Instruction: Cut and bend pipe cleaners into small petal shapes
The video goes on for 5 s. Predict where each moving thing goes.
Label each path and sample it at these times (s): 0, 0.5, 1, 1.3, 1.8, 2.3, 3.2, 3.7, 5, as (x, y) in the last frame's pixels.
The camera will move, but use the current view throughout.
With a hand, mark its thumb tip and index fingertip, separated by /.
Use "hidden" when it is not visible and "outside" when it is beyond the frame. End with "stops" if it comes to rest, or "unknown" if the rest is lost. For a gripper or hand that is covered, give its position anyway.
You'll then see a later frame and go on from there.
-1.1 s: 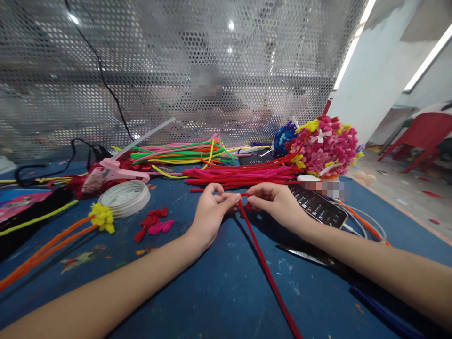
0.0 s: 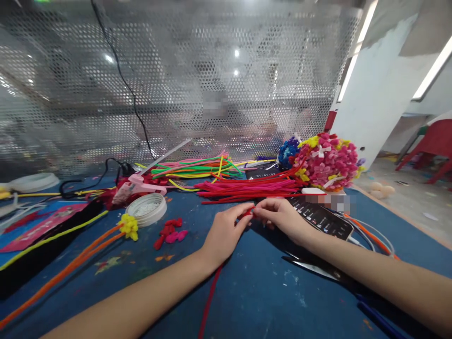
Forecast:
red pipe cleaner: (215, 280) (209, 285) (206, 283) (211, 273) (211, 272) (210, 263) (197, 264) (195, 267) (163, 312)
left hand: (253, 217)/(256, 206) (257, 225)/(258, 214) (254, 226)/(254, 221) (252, 225)/(248, 225) (253, 226)/(249, 227) (253, 215)/(251, 215) (255, 215)/(250, 222) (256, 216)/(254, 212) (253, 221)/(255, 219)
right hand: (253, 211)/(256, 217) (251, 216)/(257, 223) (250, 220)/(255, 226) (249, 221)/(253, 229) (254, 220)/(256, 229) (256, 211)/(254, 217) (251, 218)/(256, 227) (255, 213)/(260, 225) (258, 216)/(260, 224)

